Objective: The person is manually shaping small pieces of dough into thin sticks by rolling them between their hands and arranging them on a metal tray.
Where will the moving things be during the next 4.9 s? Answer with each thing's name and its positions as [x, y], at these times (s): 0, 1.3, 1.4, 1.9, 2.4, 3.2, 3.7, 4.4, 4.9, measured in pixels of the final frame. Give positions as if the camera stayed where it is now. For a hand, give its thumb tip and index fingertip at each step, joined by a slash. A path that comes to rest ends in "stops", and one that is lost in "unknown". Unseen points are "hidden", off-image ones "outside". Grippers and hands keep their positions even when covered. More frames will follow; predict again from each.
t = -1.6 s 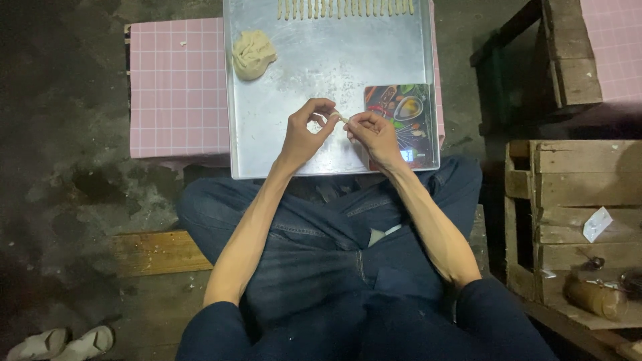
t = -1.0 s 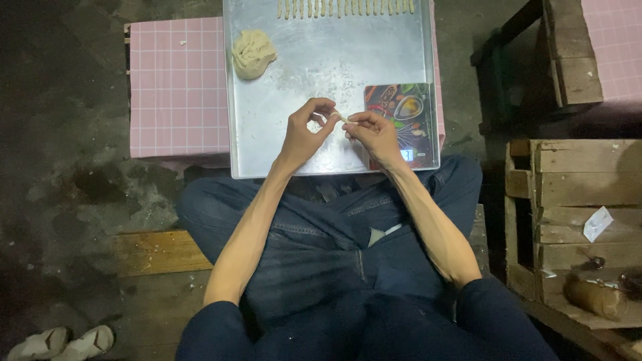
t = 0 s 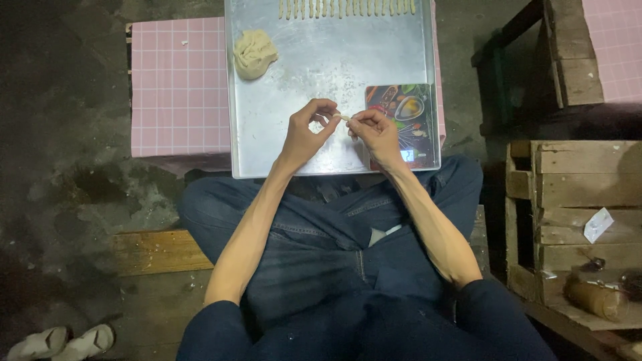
thin dough stick: [344, 117] [344, 119] [344, 119] [345, 119] [342, 123] [341, 124] [342, 125] [321, 101] [271, 19]
left hand: [341, 117]/[337, 106] [344, 121]/[339, 107] [344, 122]/[340, 108] [344, 122]/[341, 109] [343, 124]/[342, 112] [344, 130]/[346, 116] [344, 127]/[345, 121] [317, 96]/[322, 87] [264, 13]/[271, 14]
right hand: [350, 122]/[353, 117] [348, 124]/[348, 115] [350, 123]/[348, 115] [347, 125]/[349, 116] [345, 126]/[342, 124] [344, 127]/[345, 122] [344, 128]/[344, 122] [328, 110]/[322, 95] [290, 56]/[286, 50]

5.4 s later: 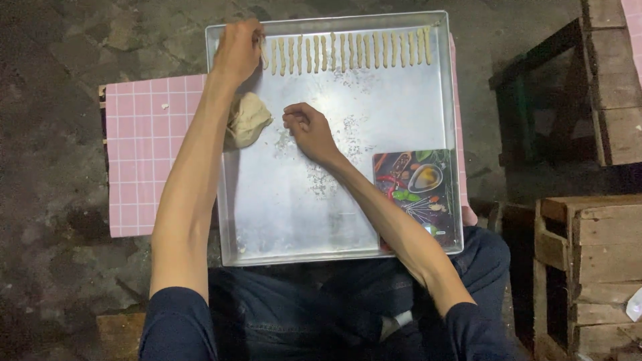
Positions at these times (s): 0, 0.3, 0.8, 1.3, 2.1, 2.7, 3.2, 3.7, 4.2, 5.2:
left hand: [252, 37]/[261, 35] [261, 65]/[258, 69] [259, 62]/[257, 74] [258, 68]/[252, 73] [259, 34]/[260, 50] [256, 55]/[256, 66] [239, 161]/[218, 119] [255, 153]/[229, 117] [252, 142]/[227, 112] [270, 130]/[247, 107]
right hand: [289, 116]/[284, 113] [288, 116]/[283, 114] [287, 115]/[282, 113] [288, 115]/[282, 113] [293, 112]/[288, 110] [296, 113]/[290, 111] [259, 133]/[246, 93] [249, 130]/[237, 111] [245, 128]/[245, 128] [266, 142]/[246, 122]

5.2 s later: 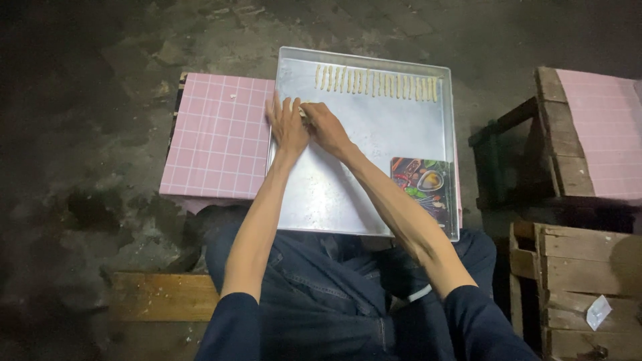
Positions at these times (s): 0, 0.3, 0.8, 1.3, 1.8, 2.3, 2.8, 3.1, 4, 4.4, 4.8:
large dough lump: [300, 116] [301, 113] [300, 111] [302, 97] [298, 127] stops
small dough ball: hidden [316, 104] [347, 119] [396, 162] [428, 183] [432, 188] [432, 188] [432, 188] [375, 179] [334, 183] [387, 206]
left hand: [309, 121]/[297, 98] [309, 119]/[300, 101] [308, 121]/[299, 102] [312, 101]/[299, 88] [305, 140]/[294, 109] [293, 129]/[280, 111] [289, 129]/[283, 123] [291, 134]/[284, 124] [362, 156]/[376, 167] [333, 154]/[343, 185] [407, 211]/[402, 198]
right hand: [308, 126]/[298, 106] [309, 109]/[315, 93] [350, 117]/[340, 111] [406, 151]/[393, 145] [416, 193]/[429, 169] [463, 194]/[476, 174] [455, 198]/[463, 182] [453, 198]/[462, 183] [377, 188]/[386, 171] [376, 195]/[377, 179] [406, 181]/[381, 178]

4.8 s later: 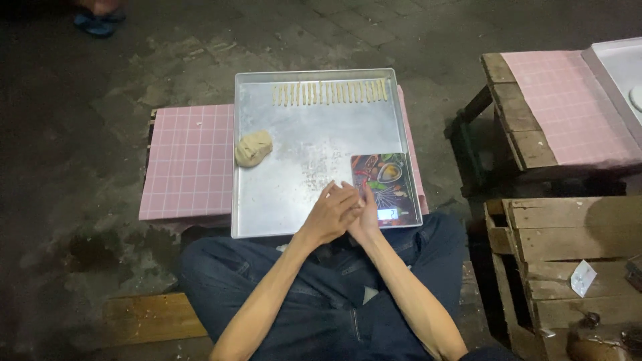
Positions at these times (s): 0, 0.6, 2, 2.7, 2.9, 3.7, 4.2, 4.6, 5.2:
small dough ball: [353, 209] [359, 207] [336, 206] [354, 211] [359, 214] [304, 202] [351, 212] [360, 212] [324, 213]
left hand: [362, 209]/[359, 198] [319, 182]/[342, 190] [316, 185]/[346, 191] [367, 223]/[366, 209] [343, 201]/[354, 197] [299, 180]/[316, 204] [351, 212]/[359, 195] [317, 185]/[344, 195] [342, 200]/[341, 212]
right hand: [364, 181]/[341, 182] [348, 198]/[347, 199] [338, 204]/[334, 207] [364, 189]/[341, 190] [370, 184]/[363, 206] [361, 193]/[337, 194] [358, 183]/[348, 199] [356, 193]/[346, 209] [367, 191]/[339, 194]

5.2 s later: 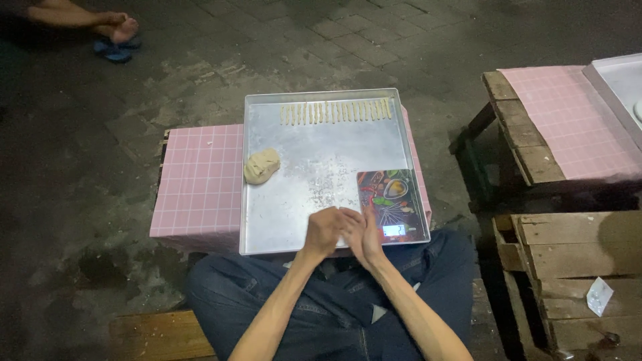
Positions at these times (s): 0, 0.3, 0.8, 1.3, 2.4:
small dough ball: [329, 228] [361, 228] [333, 228] [341, 231] [325, 234]
left hand: [346, 215]/[345, 227] [365, 232]/[372, 217] [317, 198]/[342, 207] [362, 224]/[360, 226] [296, 204]/[318, 224]
right hand: [371, 205]/[343, 208] [371, 201]/[366, 220] [348, 224]/[338, 220] [361, 207]/[338, 208] [349, 225]/[337, 209]

